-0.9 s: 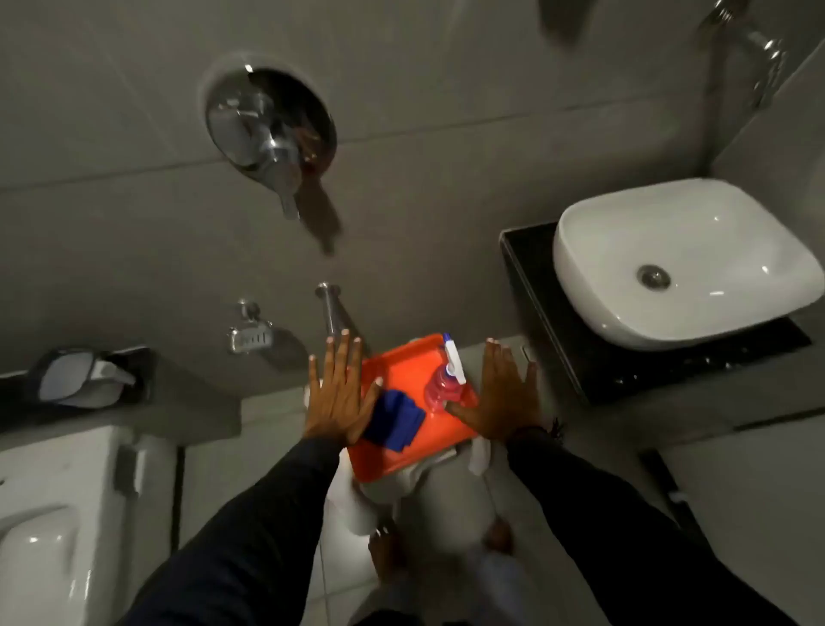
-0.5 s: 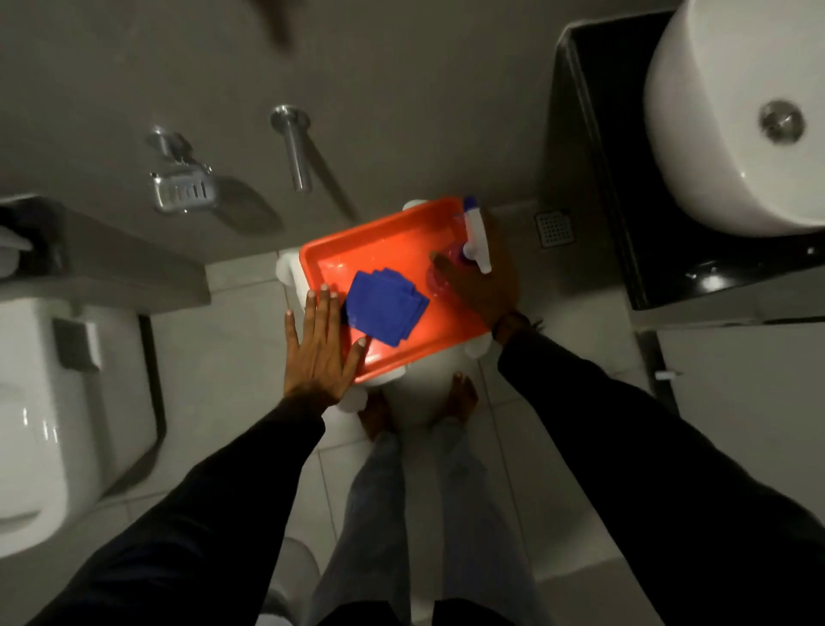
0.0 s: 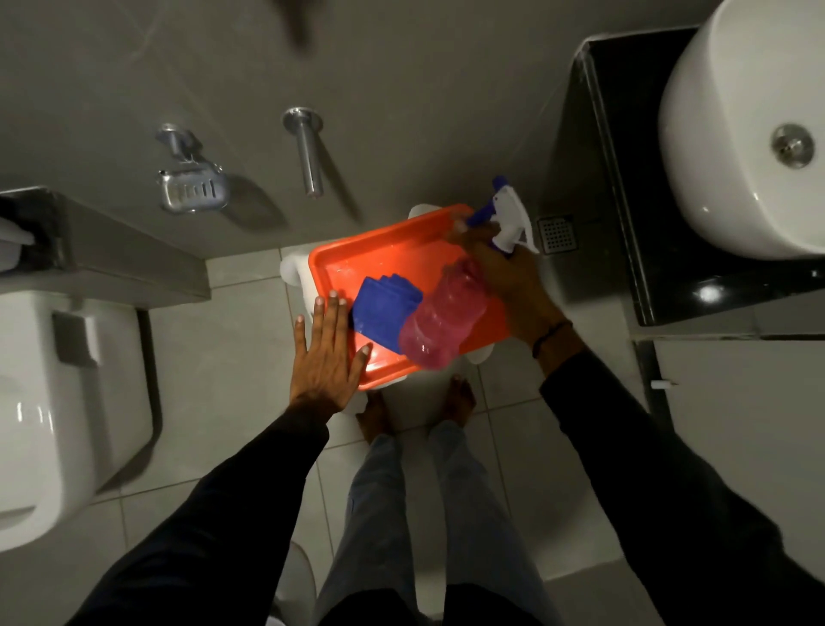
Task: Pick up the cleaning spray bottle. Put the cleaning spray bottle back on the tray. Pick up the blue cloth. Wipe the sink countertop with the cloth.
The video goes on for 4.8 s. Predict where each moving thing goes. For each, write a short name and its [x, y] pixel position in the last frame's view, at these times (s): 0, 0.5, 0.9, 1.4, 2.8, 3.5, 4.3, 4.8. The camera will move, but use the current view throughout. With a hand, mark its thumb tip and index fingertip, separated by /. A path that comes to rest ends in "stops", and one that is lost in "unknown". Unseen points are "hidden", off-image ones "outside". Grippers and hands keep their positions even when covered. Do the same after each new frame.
pink spray bottle: [459, 294] [442, 427] [448, 431] [453, 421] [497, 286] stops
blue cloth: [385, 311] [385, 311] [385, 311] [385, 311] [402, 314] [475, 377] [728, 329] [693, 294]
left hand: [365, 345]/[338, 302] [365, 347]/[339, 304] [366, 347]/[339, 304] [366, 348]/[340, 303] [385, 312]/[391, 269] [464, 369]/[466, 349] [720, 315]/[692, 304] [677, 285]/[647, 268]
right hand: [451, 243]/[448, 237] [405, 370]/[411, 365] [413, 359]/[429, 367] [420, 353]/[439, 346] [403, 325]/[417, 315] [507, 388]/[498, 369] [747, 333]/[739, 332] [686, 343]/[696, 294]

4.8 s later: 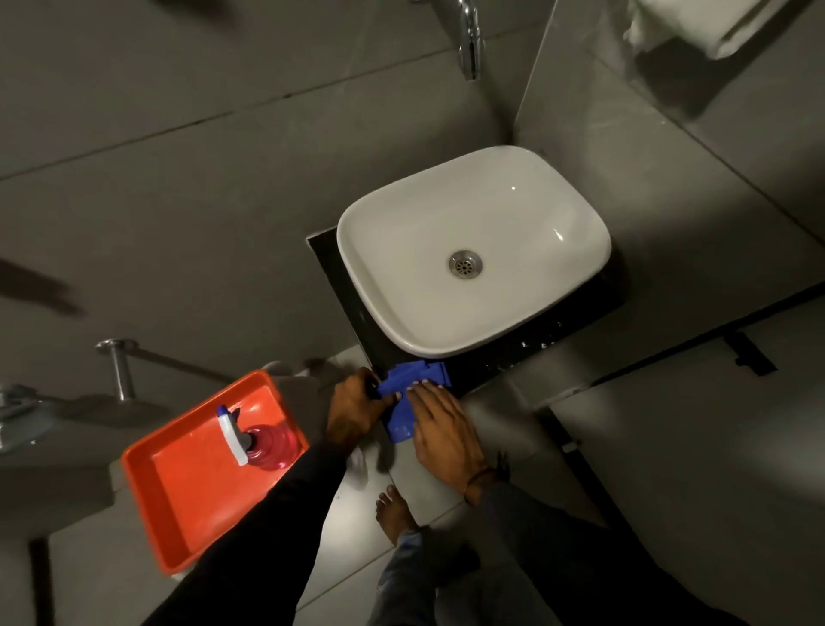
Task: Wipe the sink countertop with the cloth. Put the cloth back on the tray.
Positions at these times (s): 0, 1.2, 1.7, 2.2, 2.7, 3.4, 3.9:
blue cloth: [411, 396] [569, 324] [566, 330] [609, 298] [465, 383] [422, 407] [407, 465]
left hand: [396, 394]/[379, 385] [402, 312]/[382, 278] [401, 311]/[380, 277] [402, 308]/[384, 274] [403, 310]/[381, 276] [409, 414]/[390, 416] [396, 472]/[395, 473]
right hand: [417, 439]/[413, 396] [596, 341]/[565, 308] [576, 353]/[553, 319] [618, 326]/[597, 291] [477, 418]/[443, 383] [441, 401]/[461, 395] [420, 471]/[424, 449]

